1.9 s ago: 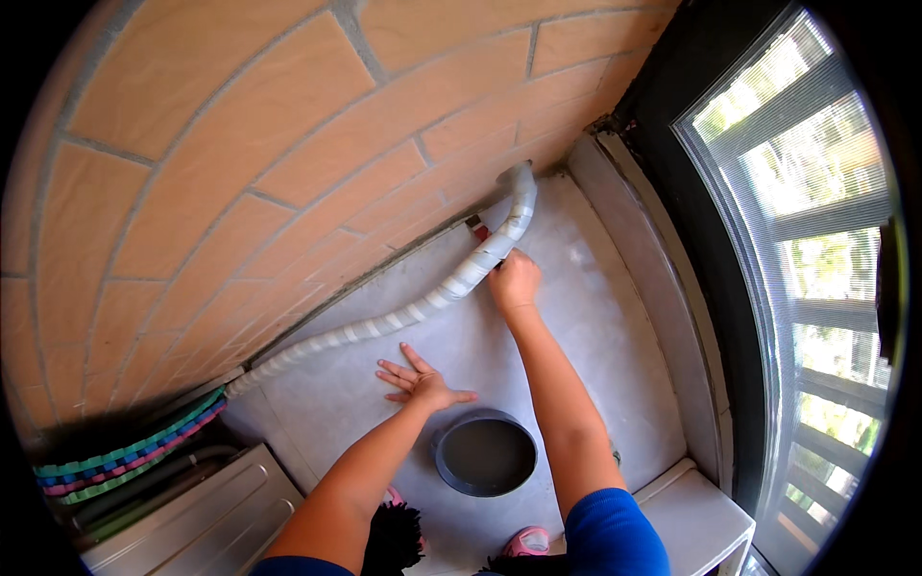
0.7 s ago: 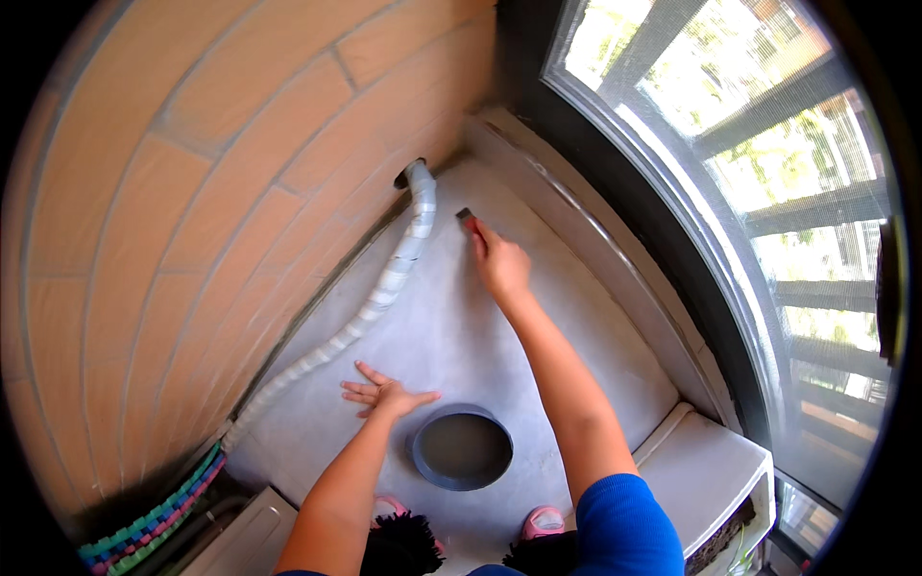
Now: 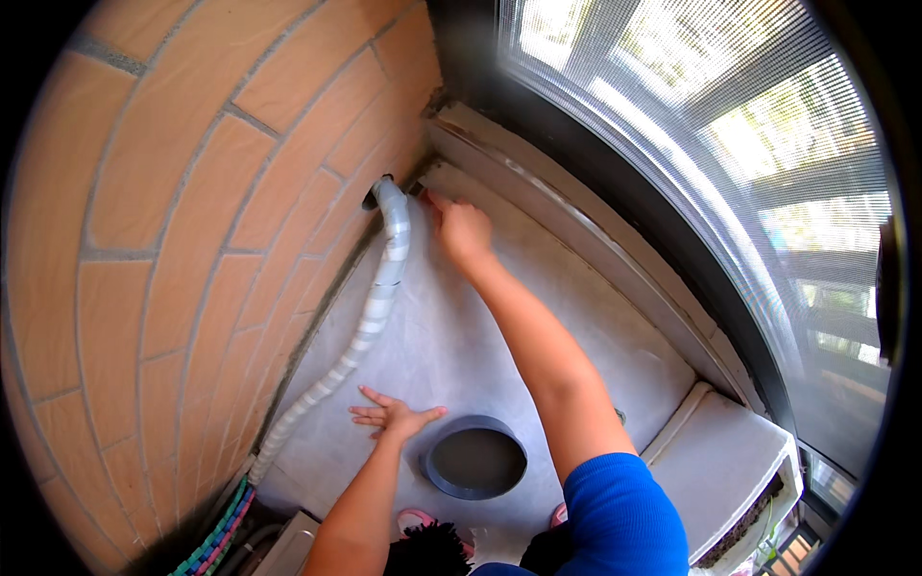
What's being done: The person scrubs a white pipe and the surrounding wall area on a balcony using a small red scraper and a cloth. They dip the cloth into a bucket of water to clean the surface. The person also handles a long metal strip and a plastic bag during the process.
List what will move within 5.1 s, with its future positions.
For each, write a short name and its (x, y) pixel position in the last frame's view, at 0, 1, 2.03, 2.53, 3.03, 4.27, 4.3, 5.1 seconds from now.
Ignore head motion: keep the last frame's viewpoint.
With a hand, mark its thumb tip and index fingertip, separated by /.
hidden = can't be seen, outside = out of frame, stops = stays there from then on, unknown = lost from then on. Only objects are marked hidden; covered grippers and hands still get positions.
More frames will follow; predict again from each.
small red-handled scraper: (426, 197) (455, 182) (446, 178) (444, 183) (450, 180) (444, 182) (443, 181) (445, 168)
right hand: (441, 209)/(433, 197) (459, 188)/(455, 178) (446, 190)/(442, 179) (445, 190)/(444, 176) (447, 181)/(446, 166) (444, 187)/(443, 174) (441, 185)/(442, 173) (441, 180)/(446, 174)

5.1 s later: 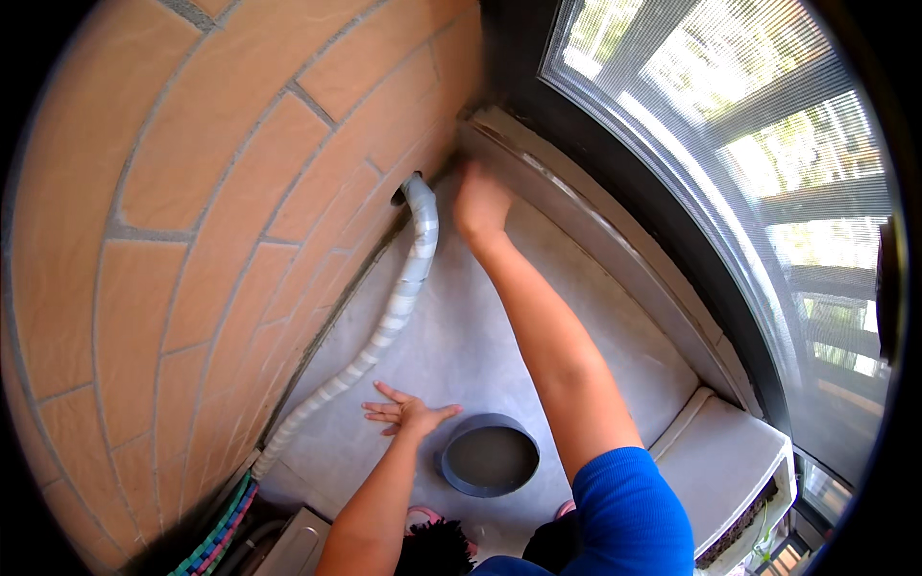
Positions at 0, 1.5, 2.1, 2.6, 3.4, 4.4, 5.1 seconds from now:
small red-handled scraper: (471, 168) (463, 189) (471, 182) (484, 182) (490, 182) (484, 211) (498, 180)
right hand: (466, 180)/(471, 174) (468, 195)/(467, 189) (471, 181)/(470, 176) (481, 180)/(482, 174) (488, 184)/(491, 175) (487, 207)/(487, 208) (496, 190)/(500, 186)

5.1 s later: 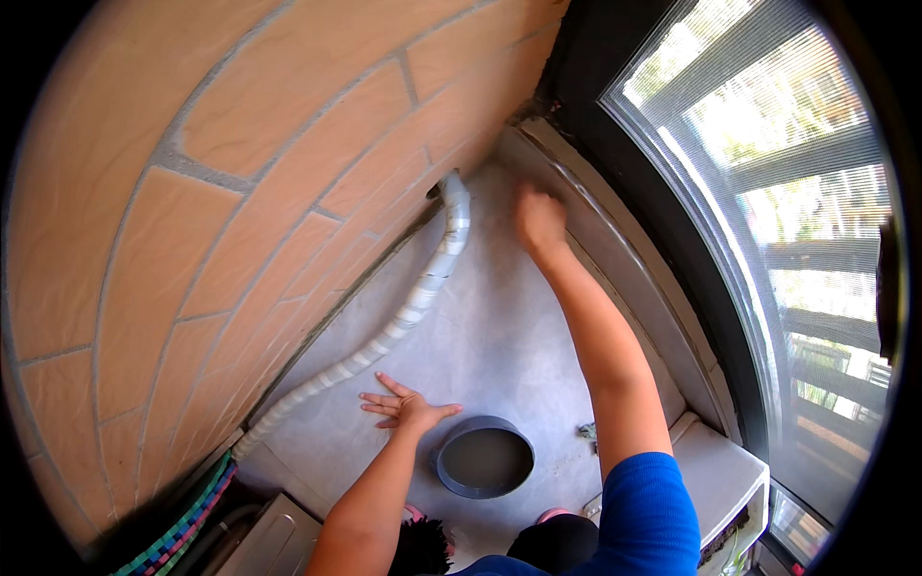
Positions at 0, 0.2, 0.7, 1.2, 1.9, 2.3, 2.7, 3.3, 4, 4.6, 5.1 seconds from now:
small red-handled scraper: (524, 189) (516, 176) (518, 183) (518, 184) (525, 190) (514, 183) (503, 166) (513, 156) (526, 195) (507, 182) (511, 187)
right hand: (521, 199)/(525, 195) (517, 191)/(519, 183) (509, 194)/(515, 185) (507, 198)/(515, 188) (516, 191)/(520, 189) (509, 188)/(507, 185) (503, 183)/(504, 175) (510, 168)/(514, 174) (515, 210)/(522, 205) (505, 192)/(510, 184) (511, 190)/(511, 185)

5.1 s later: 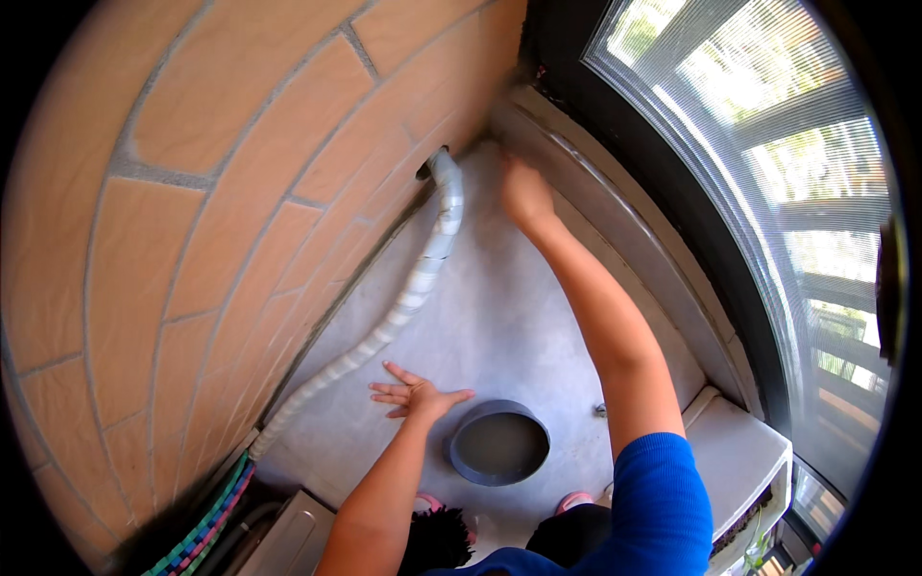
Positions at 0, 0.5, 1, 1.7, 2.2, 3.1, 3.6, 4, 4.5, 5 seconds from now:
small red-handled scraper: (509, 161) (481, 166) (493, 164) (521, 200) (556, 261) (610, 275) (603, 257) (612, 265) (599, 254) (597, 255)
right hand: (508, 165)/(508, 160) (475, 171)/(476, 175) (495, 147)/(485, 172) (515, 205)/(506, 206) (561, 271)/(550, 267) (608, 286)/(612, 271) (608, 269)/(605, 255) (611, 271)/(610, 259) (604, 264)/(605, 253) (597, 260)/(597, 247)

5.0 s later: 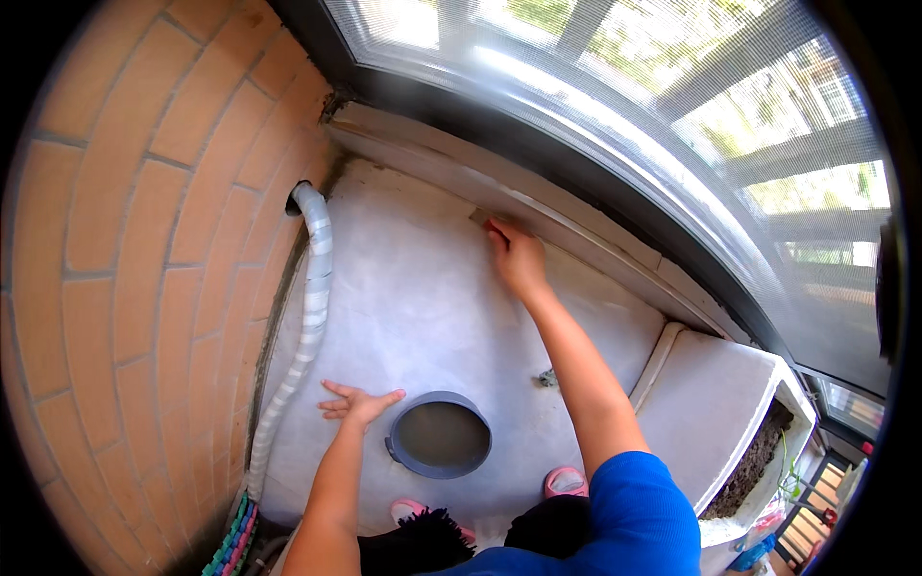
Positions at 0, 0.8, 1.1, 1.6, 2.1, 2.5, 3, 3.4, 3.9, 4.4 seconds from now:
small red-handled scraper: (490, 228) (472, 219) (489, 229) (490, 230) (480, 228) (484, 223) (481, 223) (492, 225) (469, 214) (469, 216)
right hand: (491, 232)/(488, 219) (474, 224)/(475, 210) (490, 236)/(495, 223) (492, 238)/(499, 224) (477, 232)/(483, 227) (483, 229)/(492, 224) (480, 227)/(488, 223) (487, 224)/(486, 226) (469, 219)/(472, 213) (465, 218)/(471, 211)

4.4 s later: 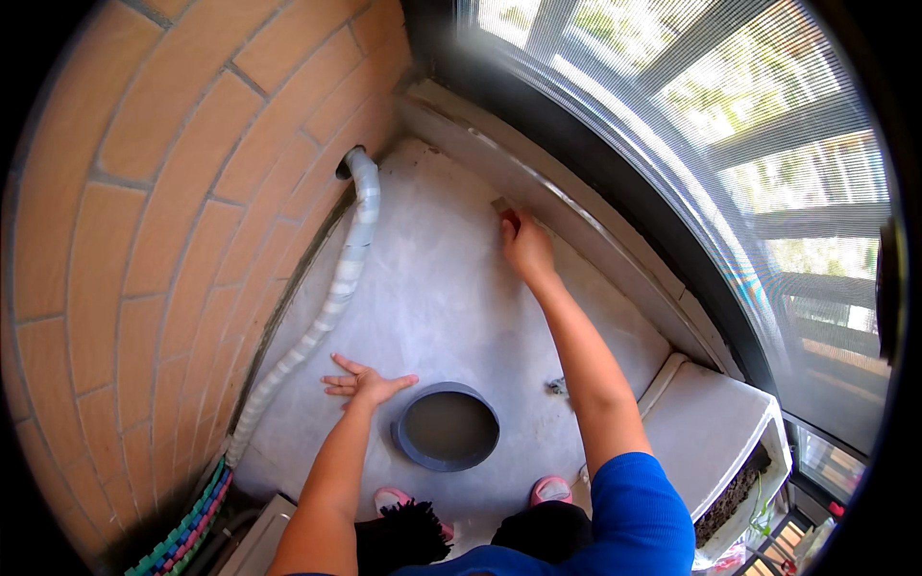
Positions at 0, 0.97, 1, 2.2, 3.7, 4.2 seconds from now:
small red-handled scraper: (509, 217) (486, 202) (475, 187) (433, 178) (417, 154) (410, 147)
right hand: (505, 218)/(511, 213) (481, 201)/(484, 192) (478, 196)/(481, 187) (432, 173)/(435, 166) (416, 156)/(412, 150) (412, 151)/(410, 149)

